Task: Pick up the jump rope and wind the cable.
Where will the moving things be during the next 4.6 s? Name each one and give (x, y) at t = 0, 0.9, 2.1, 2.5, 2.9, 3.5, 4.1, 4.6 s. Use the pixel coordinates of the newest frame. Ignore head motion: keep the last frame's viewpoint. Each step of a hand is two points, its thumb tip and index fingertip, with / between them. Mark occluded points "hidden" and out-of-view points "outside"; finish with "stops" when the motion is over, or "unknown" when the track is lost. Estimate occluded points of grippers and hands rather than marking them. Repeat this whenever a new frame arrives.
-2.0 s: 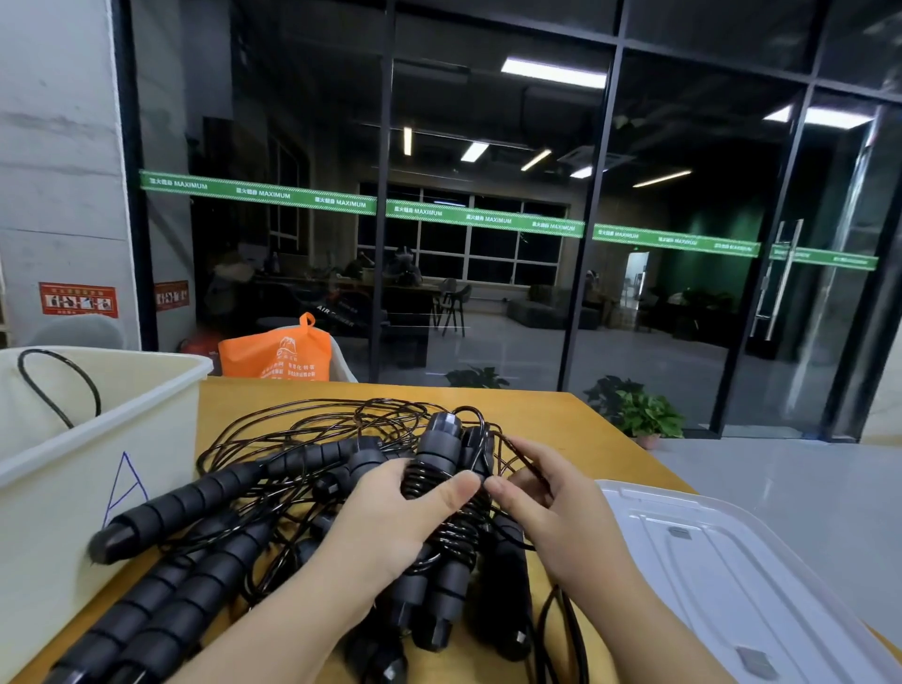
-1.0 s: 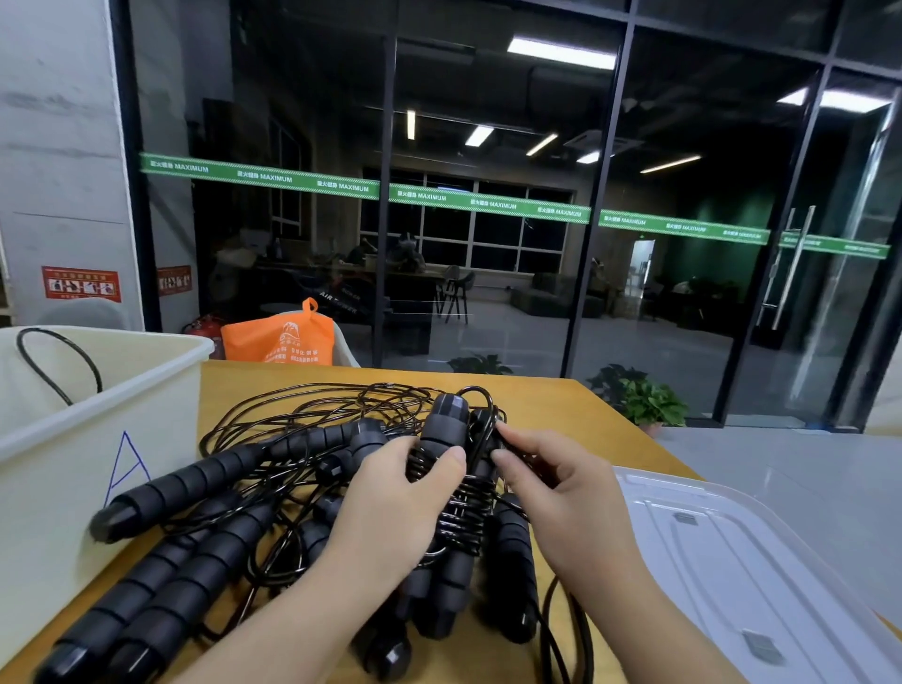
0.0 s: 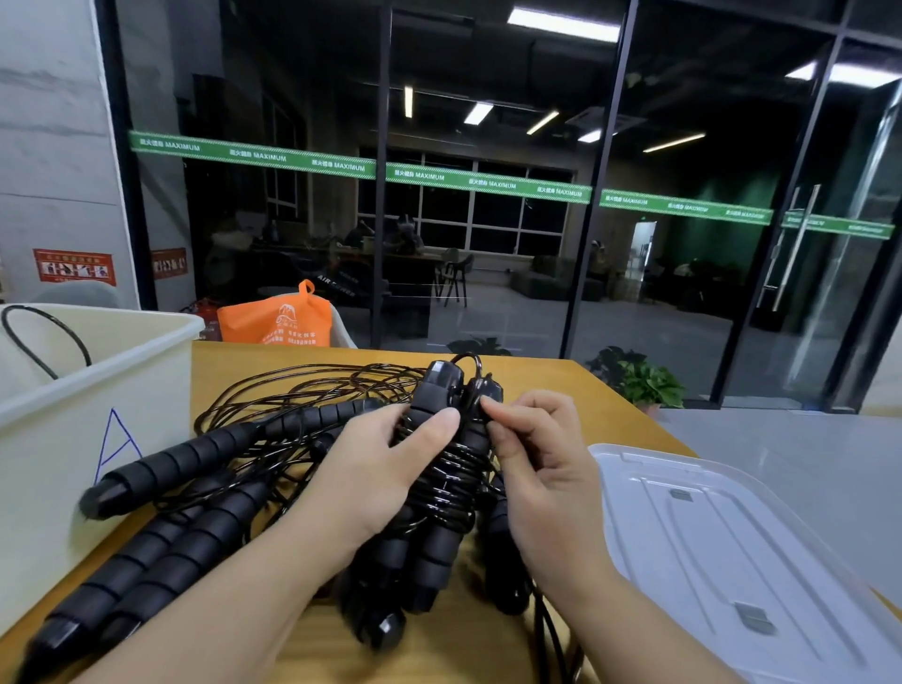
black jump rope with foam handles: (440, 479) (440, 480) (435, 437) (458, 439) (467, 450) (487, 434) (535, 423) (493, 419)
left hand: (454, 407)/(455, 443) (464, 415)/(461, 443) (432, 374)/(447, 396) (445, 390)/(471, 387) (433, 387)/(407, 405) (451, 391)/(450, 410) (438, 397)/(422, 431) (456, 441)/(398, 310)
right hand: (487, 424)/(472, 399) (480, 422)/(465, 401) (429, 448)/(433, 386) (424, 447)/(451, 373) (446, 448)/(450, 383) (467, 429)/(477, 388) (519, 404)/(542, 353) (461, 436)/(505, 342)

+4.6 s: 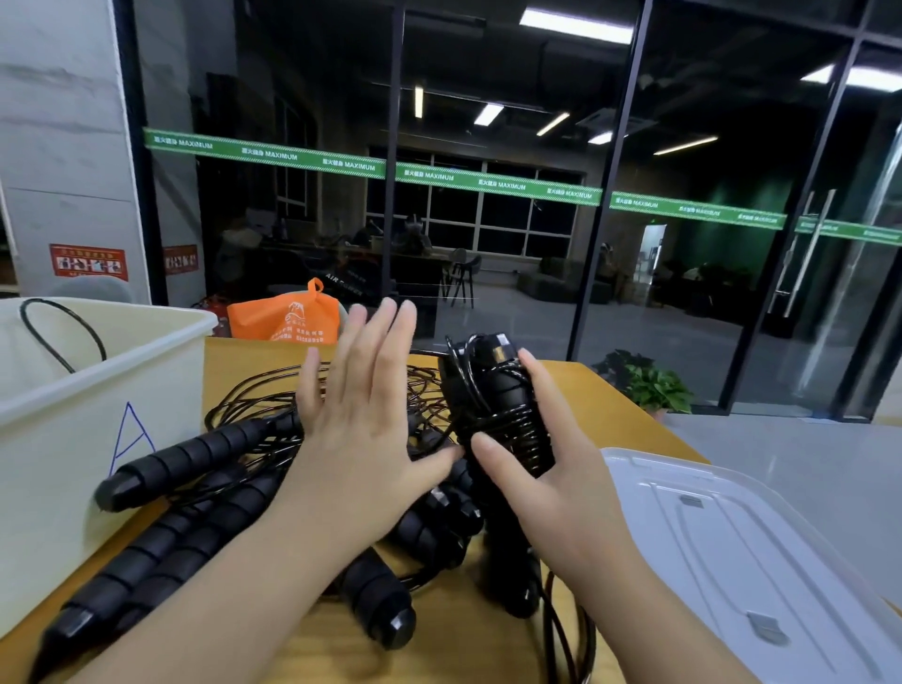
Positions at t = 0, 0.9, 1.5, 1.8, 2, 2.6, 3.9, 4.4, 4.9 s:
black jump rope with foam handles: (505, 420) (512, 430) (489, 451) (486, 455) (488, 449) (522, 417) (493, 344) (387, 349) (349, 335)
left hand: (468, 441)/(411, 309) (438, 402)/(434, 422) (418, 405)/(415, 403) (422, 409)/(435, 418) (418, 426)/(467, 397) (455, 437)/(451, 350) (462, 237)/(447, 320) (373, 266)/(354, 333) (278, 272)/(258, 262)
right hand: (472, 437)/(518, 343) (485, 432)/(526, 364) (483, 435)/(502, 379) (479, 450)/(482, 393) (482, 461)/(484, 407) (482, 441)/(530, 384) unknown

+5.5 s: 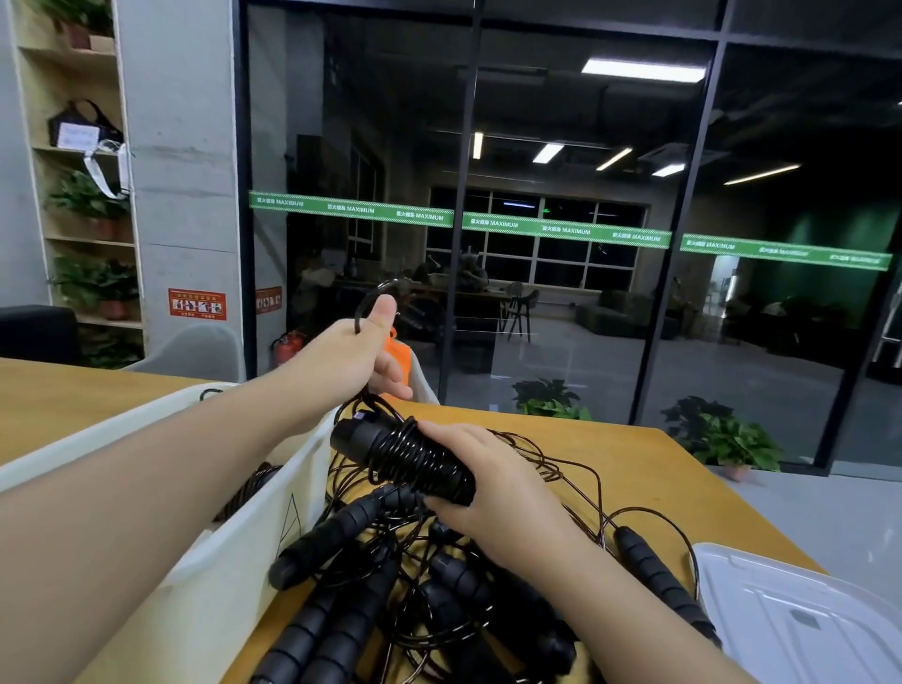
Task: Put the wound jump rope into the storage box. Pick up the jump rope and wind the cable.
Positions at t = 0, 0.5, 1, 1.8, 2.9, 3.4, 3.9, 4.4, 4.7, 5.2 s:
black jump rope with foam handles: (411, 457) (437, 466) (478, 440) (386, 420) (212, 513) (211, 516) (210, 518) (194, 529) (196, 512) (196, 512)
left hand: (395, 293)/(402, 373) (457, 365)/(426, 380) (461, 433)/(474, 410) (341, 440)/(382, 364) (158, 544)/(201, 505) unknown
right hand: (425, 495)/(413, 408) (448, 508)/(437, 423) (464, 473)/(462, 403) (410, 389)/(380, 426) (308, 472)/(283, 441) (312, 477)/(284, 442) (313, 478)/(283, 442) (314, 478)/(284, 441) (327, 490)/(292, 429) (470, 545)/(464, 485)

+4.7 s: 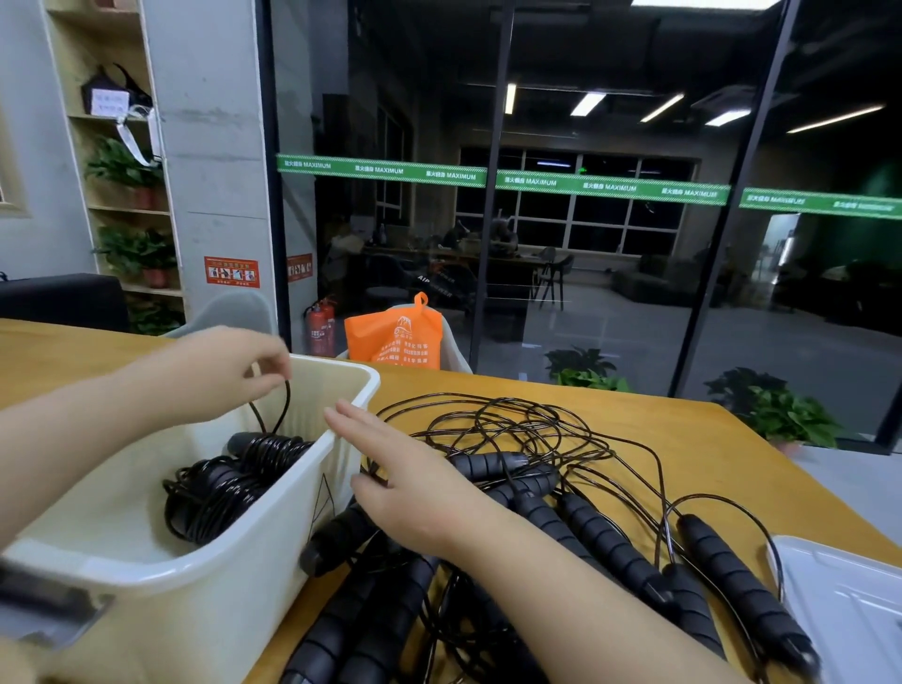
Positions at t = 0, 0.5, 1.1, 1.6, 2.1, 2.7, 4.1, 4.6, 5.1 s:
black jump rope with foam handles: hidden (551, 531) (630, 505) (572, 535) (576, 543) (504, 486) (593, 528) (639, 481) (652, 501)
left hand: (292, 376)/(296, 381) (473, 421)/(470, 425) (463, 465)/(441, 464) (509, 417)/(492, 440) (493, 373)/(504, 376) (577, 216)/(590, 241) (684, 159)/(717, 222) (495, 422)/(513, 404) (447, 486)/(433, 461)
right hand: (361, 469)/(322, 402) (519, 532)/(511, 464) (614, 505)/(618, 508) (577, 563)/(576, 522) (614, 507)/(593, 538) (537, 359)/(535, 335) (590, 344)/(577, 322) (712, 316)/(688, 320) (684, 363)/(668, 322)

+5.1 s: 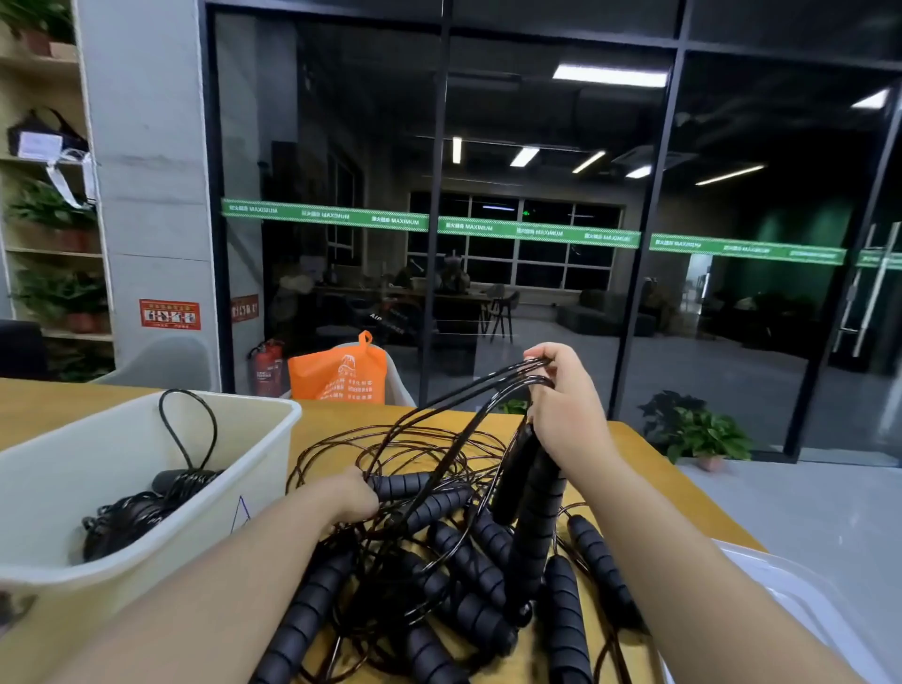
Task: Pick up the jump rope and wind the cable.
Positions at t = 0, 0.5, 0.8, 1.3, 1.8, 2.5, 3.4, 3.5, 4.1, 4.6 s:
black jump rope with foam handles: (528, 501) (532, 506) (548, 503) (557, 506) (518, 499) (483, 501) (497, 548) (500, 551) (487, 537) (521, 525)
left hand: (364, 506)/(355, 485) (373, 497)/(366, 504) (396, 362)/(391, 376) (435, 392)/(431, 398) (497, 417)/(470, 390) (517, 529)/(480, 473) (487, 513)/(479, 483) (502, 519)/(485, 488) (528, 546)/(477, 483) (438, 486)/(407, 449)
right hand: (539, 384)/(523, 353) (529, 386)/(514, 356) (559, 373)/(549, 357) (542, 374)/(529, 368) (537, 329)/(511, 335) (523, 380)/(506, 385) (501, 521)/(474, 504) (504, 517)/(477, 503) (522, 514)/(463, 512) (510, 566)/(513, 543)

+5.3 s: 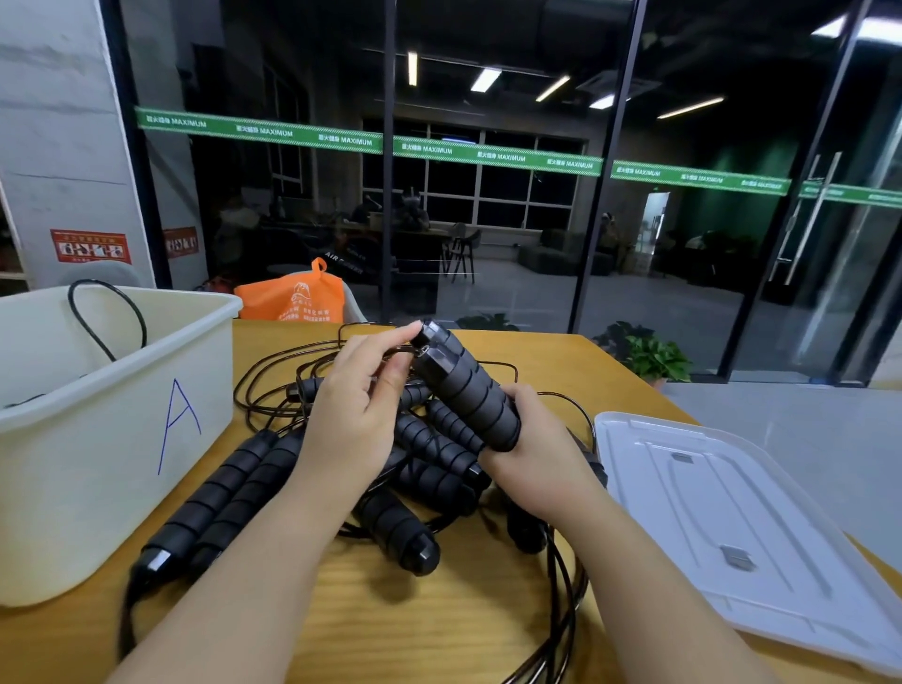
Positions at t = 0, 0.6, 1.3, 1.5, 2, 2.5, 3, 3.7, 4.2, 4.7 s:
black jump rope with foam handles: (479, 402) (482, 399) (518, 389) (537, 391) (496, 402) (504, 473) (466, 399) (516, 399) (500, 403) (448, 391)
left hand: (402, 352)/(425, 319) (418, 347)/(428, 312) (501, 424)/(511, 371) (505, 441)/(537, 409) (421, 423)/(408, 431) (459, 407)/(440, 403) (483, 439)/(483, 446) (480, 398)/(465, 448) (490, 423)/(503, 431) (487, 383)/(452, 377)
right hand: (478, 442)/(480, 395) (474, 443)/(478, 423) (482, 377)/(475, 403) (502, 385)/(500, 401) (478, 452)/(491, 453) (525, 496)/(516, 436) (504, 428)/(516, 410) (483, 431)/(483, 436) (521, 372)/(450, 427) (488, 372)/(443, 423)

